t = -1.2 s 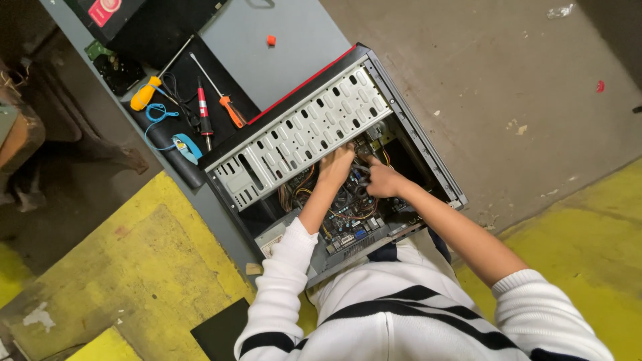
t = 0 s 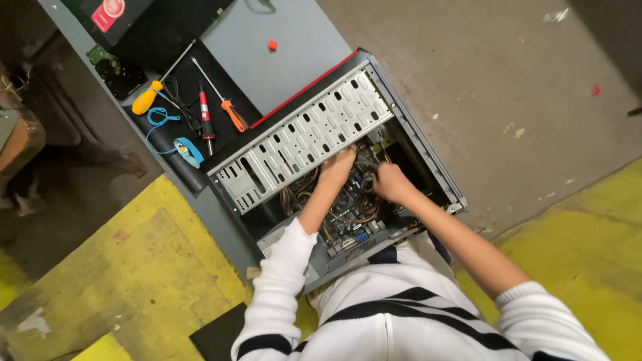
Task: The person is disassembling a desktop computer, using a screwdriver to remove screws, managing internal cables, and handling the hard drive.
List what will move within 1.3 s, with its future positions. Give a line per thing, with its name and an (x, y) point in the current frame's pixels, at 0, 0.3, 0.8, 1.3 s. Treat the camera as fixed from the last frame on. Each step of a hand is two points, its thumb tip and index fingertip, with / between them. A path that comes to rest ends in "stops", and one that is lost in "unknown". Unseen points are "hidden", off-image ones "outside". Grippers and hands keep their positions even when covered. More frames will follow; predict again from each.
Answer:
black internal cable bundle: (369, 180) (387, 175) (388, 168) (385, 161)
left hand: (330, 148)/(333, 136) (341, 164)/(343, 143) (372, 128)/(364, 131) (380, 129)/(374, 129)
right hand: (376, 180)/(378, 177) (386, 164)/(392, 162) (393, 153)/(400, 150) (389, 150)/(391, 161)

